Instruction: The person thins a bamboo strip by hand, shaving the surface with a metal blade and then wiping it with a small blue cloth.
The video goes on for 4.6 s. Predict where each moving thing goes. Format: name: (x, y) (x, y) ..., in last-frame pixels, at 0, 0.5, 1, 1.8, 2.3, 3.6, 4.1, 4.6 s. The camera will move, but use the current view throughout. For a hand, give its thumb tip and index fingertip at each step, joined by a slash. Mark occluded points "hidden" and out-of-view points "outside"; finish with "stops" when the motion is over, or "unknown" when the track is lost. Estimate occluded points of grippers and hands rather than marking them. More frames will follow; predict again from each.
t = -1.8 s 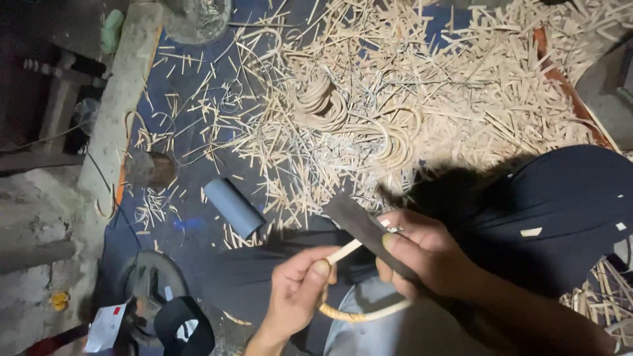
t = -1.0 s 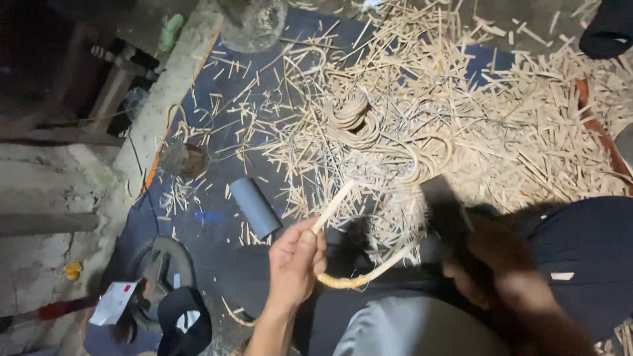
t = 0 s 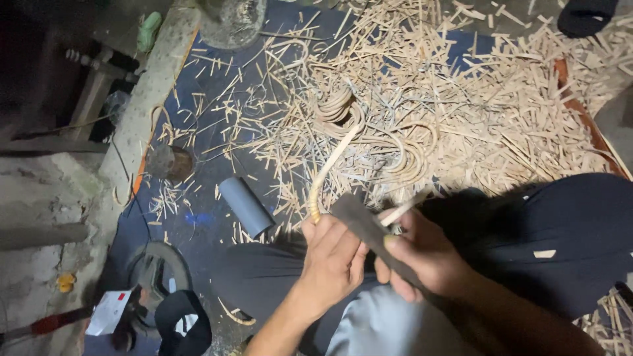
dark metal knife: (378, 239) (379, 229) (370, 244) (404, 213) (373, 243) (422, 195) (371, 239) (370, 238)
U-shaped bamboo strip with ridged yellow bend: (318, 222) (296, 242) (297, 239) (271, 245) (289, 253) (267, 251) (281, 255) (281, 256)
left hand: (365, 241)/(367, 229) (342, 260)/(345, 244) (347, 252)/(348, 241) (316, 260)/(316, 249) (336, 272)/(340, 254) (311, 265)/(312, 250) (331, 269)/(331, 254) (333, 269)/(332, 255)
right hand: (391, 237)/(377, 236) (395, 232)/(382, 233) (384, 242)/(372, 246) (404, 232)/(389, 223) (389, 243)/(379, 249) (424, 209)/(409, 200) (389, 237)/(381, 243) (385, 237)/(380, 238)

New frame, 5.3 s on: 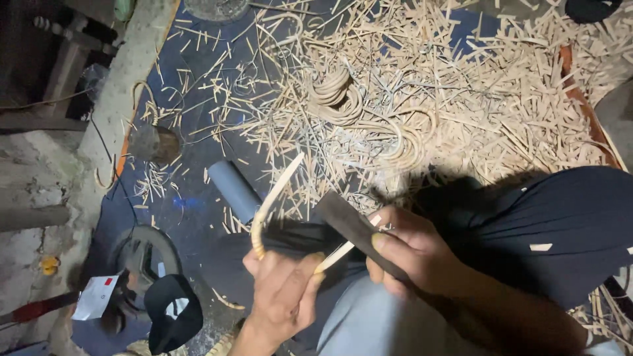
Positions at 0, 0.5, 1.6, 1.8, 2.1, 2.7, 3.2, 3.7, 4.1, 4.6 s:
dark metal knife: (363, 237) (408, 202) (451, 191) (482, 178) (479, 182) (506, 174) (508, 173) (510, 166) (485, 182) (433, 202)
U-shaped bamboo strip with ridged yellow bend: (265, 259) (252, 268) (239, 275) (126, 306) (187, 307) hidden hidden hidden hidden hidden
thin pale U-shaped bamboo strip: hidden hidden hidden hidden hidden hidden hidden hidden (348, 151) (356, 246)
small bunch of bent bamboo strips: (405, 144) (405, 144) (405, 144) (405, 144) (405, 144) (405, 144) (411, 126) (392, 145) (392, 165) (392, 165)
left hand: (320, 273)/(318, 257) (303, 279)/(303, 263) (288, 275)/(287, 261) (176, 277)/(178, 277) (211, 287)/(210, 289) (274, 175)/(256, 167) (423, 148)/(391, 142) (396, 174)/(385, 166) (345, 158)/(340, 146) (356, 226)/(365, 220)
right hand: (380, 239)/(377, 244) (395, 227)/(388, 239) (464, 192)/(440, 197) (493, 177)/(476, 175) (486, 179)/(473, 175) (517, 179)/(503, 179) (519, 179)/(501, 173) (521, 172)/(504, 165) (491, 188)/(481, 189) (446, 195)/(430, 214)

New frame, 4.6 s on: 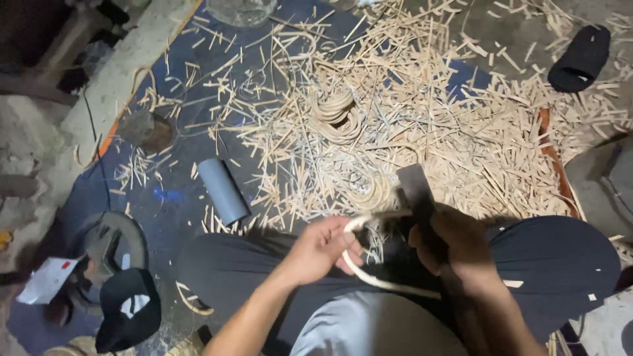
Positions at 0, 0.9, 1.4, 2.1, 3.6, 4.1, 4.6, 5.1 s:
dark metal knife: (425, 218) (402, 237) (408, 228) (374, 251) (388, 245) (372, 267) (391, 239) (479, 199)
thin pale U-shaped bamboo strip: (348, 255) (348, 283) (337, 290) (337, 284) (335, 307) (336, 304) (329, 303) (301, 309)
left hand: (350, 235)/(359, 231) (359, 240)/(377, 241) (348, 251)/(361, 243) (354, 243)/(361, 255) (346, 264)/(359, 256) (347, 260)/(354, 270) (341, 260)/(352, 252) (307, 263)/(318, 255)
right hand: (438, 212)/(422, 228) (413, 237)/(401, 246) (407, 249)/(390, 221) (387, 254)/(372, 228) (404, 249)/(393, 251) (385, 270)/(371, 254) (406, 242)/(395, 231) (476, 215)/(467, 201)

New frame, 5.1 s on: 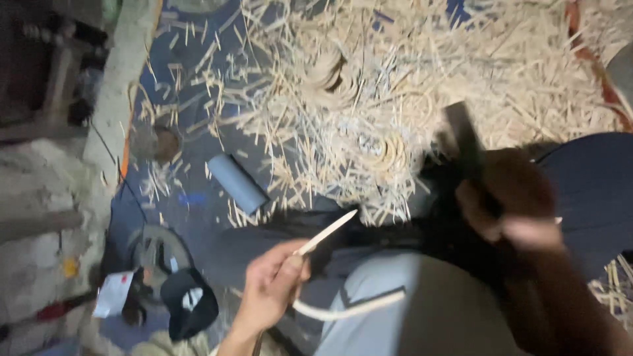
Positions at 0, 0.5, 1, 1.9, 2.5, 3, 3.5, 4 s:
dark metal knife: (472, 163) (376, 224) (460, 170) (399, 192) (402, 189) (375, 216) (461, 166) (359, 238)
thin pale U-shaped bamboo strip: (298, 305) (316, 298) (293, 273) (314, 208) (307, 213) (300, 218) (261, 232) (291, 229)
left hand: (298, 258)/(310, 247) (319, 256)/(333, 242) (276, 231)/(287, 214) (364, 230)/(370, 211) (364, 225)/(360, 208) (356, 233)/(357, 216) (315, 242)/(316, 227) (347, 243)/(349, 231)
right hand: (469, 182)/(459, 167) (390, 222)/(382, 217) (476, 173)/(472, 198) (415, 193)/(398, 217) (419, 191)/(403, 203) (392, 215)/(384, 227) (414, 197)/(405, 199) (376, 236)/(359, 226)

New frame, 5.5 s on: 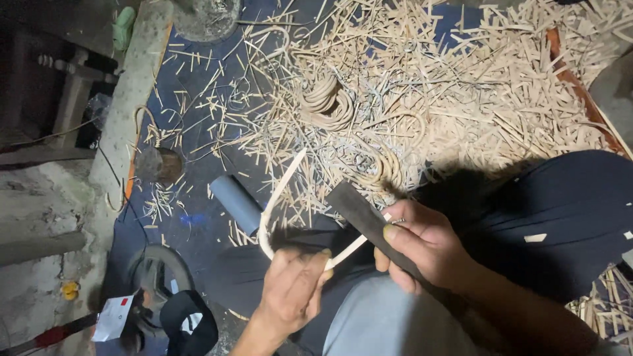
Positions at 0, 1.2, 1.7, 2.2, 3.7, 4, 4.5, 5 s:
dark metal knife: (374, 227) (372, 233) (371, 233) (504, 150) (467, 166) (401, 193) (389, 216) (387, 236)
thin pale U-shaped bamboo strip: (270, 253) (268, 262) (263, 262) (138, 291) hidden hidden hidden hidden
thick tan U-shaped bamboo strip: hidden hidden hidden hidden (353, 200) (354, 254) (343, 269) (334, 285)
left hand: (330, 267)/(326, 254) (325, 275)/(321, 260) (321, 272)/(317, 258) (189, 271)/(185, 274) (342, 175)/(350, 174) (344, 230)/(354, 223) (340, 231)/(352, 226) (335, 233)/(351, 234)
right hand: (387, 229)/(382, 240) (392, 236)/(380, 236) (388, 235)/(375, 218) (534, 148)/(514, 142) (480, 166)/(466, 171) (414, 192)/(401, 198) (404, 218)/(397, 236) (406, 240)/(384, 234)

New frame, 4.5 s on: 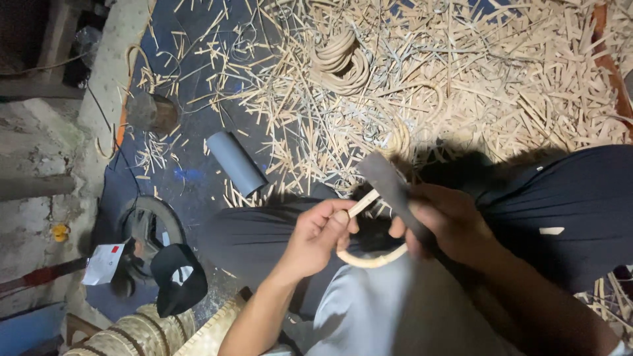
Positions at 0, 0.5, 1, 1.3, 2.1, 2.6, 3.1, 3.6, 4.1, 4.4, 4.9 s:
dark metal knife: (401, 203) (398, 224) (399, 215) (390, 228) (379, 241) (476, 201) (396, 226) (386, 238) (379, 239) (383, 235) (399, 231)
thick tan U-shaped bamboo strip: (345, 255) (334, 272) (342, 273) (341, 273) (337, 280) (293, 332) (333, 287) (343, 284) (336, 291) stops
left hand: (345, 215)/(359, 209) (340, 216)/(357, 219) (343, 218)/(364, 220) (345, 218)/(364, 218) (348, 228)/(364, 232) (286, 261)/(306, 252) (341, 228)/(360, 225) (354, 228)/(369, 235) (347, 234)/(365, 241) (341, 242)/(361, 236) (341, 233)/(359, 226)
right hand: (417, 206)/(406, 224) (420, 231)/(393, 221) (411, 221)/(399, 229) (405, 234)/(381, 209) (398, 245)/(377, 221) (447, 222)/(435, 203) (409, 234)/(392, 232) (404, 246)/(385, 227) (399, 245)/(380, 245) (402, 240)/(386, 239) (419, 242)/(398, 218)

